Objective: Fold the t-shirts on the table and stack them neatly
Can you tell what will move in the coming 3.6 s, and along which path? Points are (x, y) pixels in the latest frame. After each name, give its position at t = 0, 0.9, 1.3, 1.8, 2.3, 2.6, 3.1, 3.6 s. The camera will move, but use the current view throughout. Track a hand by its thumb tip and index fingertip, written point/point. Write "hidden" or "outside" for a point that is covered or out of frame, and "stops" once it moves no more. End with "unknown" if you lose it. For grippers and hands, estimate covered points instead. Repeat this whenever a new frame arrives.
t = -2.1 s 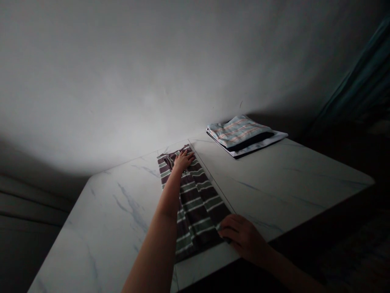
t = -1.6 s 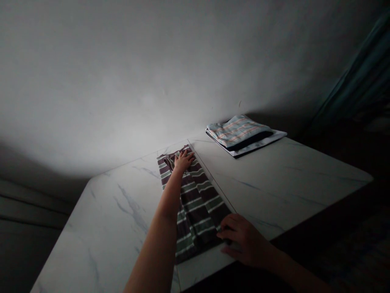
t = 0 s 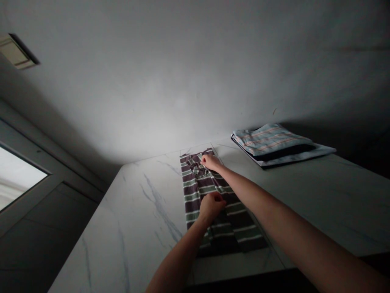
left hand: (224, 204)/(224, 204) (233, 222)/(230, 221) (231, 236)/(227, 225) (238, 234)/(238, 238) (227, 212)/(227, 212) (215, 184)/(212, 186) (213, 184)/(213, 188) (211, 186)/(213, 189)
right hand: (202, 163)/(203, 164) (204, 153)/(205, 151) (204, 153)/(204, 152) (212, 177)/(205, 171) (204, 157)/(200, 153) (203, 157)/(196, 155) (201, 155)/(199, 156) (201, 155)/(200, 156)

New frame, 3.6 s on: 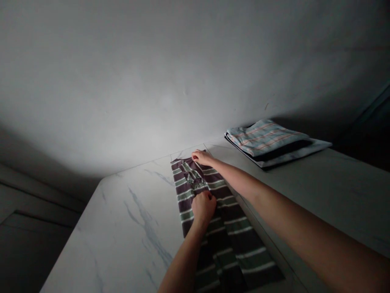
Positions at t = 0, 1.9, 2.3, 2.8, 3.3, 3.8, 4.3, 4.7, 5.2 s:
left hand: (210, 198)/(213, 200) (204, 179)/(205, 177) (209, 186)/(212, 185) (209, 193)/(215, 183) (187, 168)/(183, 165) (193, 175)/(190, 176) (193, 178)/(187, 179) stops
right hand: (194, 159)/(193, 161) (226, 258)/(219, 259) (235, 267)/(214, 242) (246, 268)/(223, 248) (206, 190)/(202, 180) (196, 200)/(199, 182) (196, 199)/(201, 179) (196, 196)/(200, 180) (197, 187)/(198, 175)

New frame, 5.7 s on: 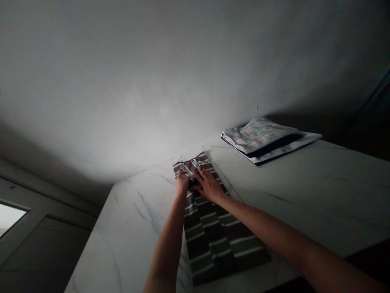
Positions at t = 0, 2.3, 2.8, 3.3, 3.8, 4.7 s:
brown and green striped t-shirt: (210, 212) (210, 211) (206, 200) (209, 206) stops
left hand: (189, 177)/(188, 175) (210, 169)/(202, 160) unknown

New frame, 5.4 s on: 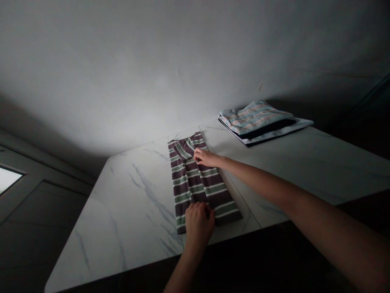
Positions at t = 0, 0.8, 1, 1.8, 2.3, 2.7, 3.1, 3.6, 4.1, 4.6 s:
brown and green striped t-shirt: (197, 179) (198, 180) (197, 180) (196, 181) (197, 182) (197, 179) (195, 177) (193, 177) (195, 182) (191, 163)
left hand: (210, 211)/(210, 214) (211, 211)/(211, 213) (211, 211)/(211, 213) (213, 166)/(206, 154) (207, 161)/(205, 150) (190, 185)/(193, 180) (174, 230)/(186, 224) (183, 227)/(190, 222) (189, 234)/(198, 233) (170, 160)/(170, 160)
right hand: (198, 163)/(196, 162) (198, 180)/(195, 165) (203, 194)/(198, 179) (217, 241)/(201, 213) (228, 228)/(216, 207) (241, 223)/(222, 215) (239, 212)/(222, 214) (224, 214)/(216, 215) (230, 225)/(217, 228) (199, 153)/(196, 151)

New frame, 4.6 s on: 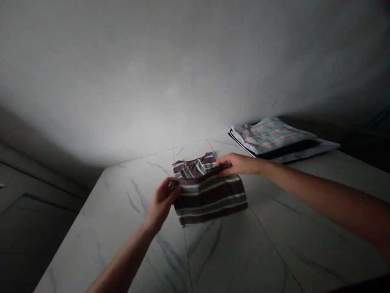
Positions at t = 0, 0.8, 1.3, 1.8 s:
brown and green striped t-shirt: (206, 190) (200, 182) (209, 170) (267, 133)
left hand: (181, 186)/(180, 184) (177, 169)/(170, 163) (197, 166)/(197, 155) (254, 137)/(245, 128)
right hand: (216, 178)/(210, 174) (208, 159)/(211, 153) (225, 153)/(223, 152) (277, 123)/(280, 127)

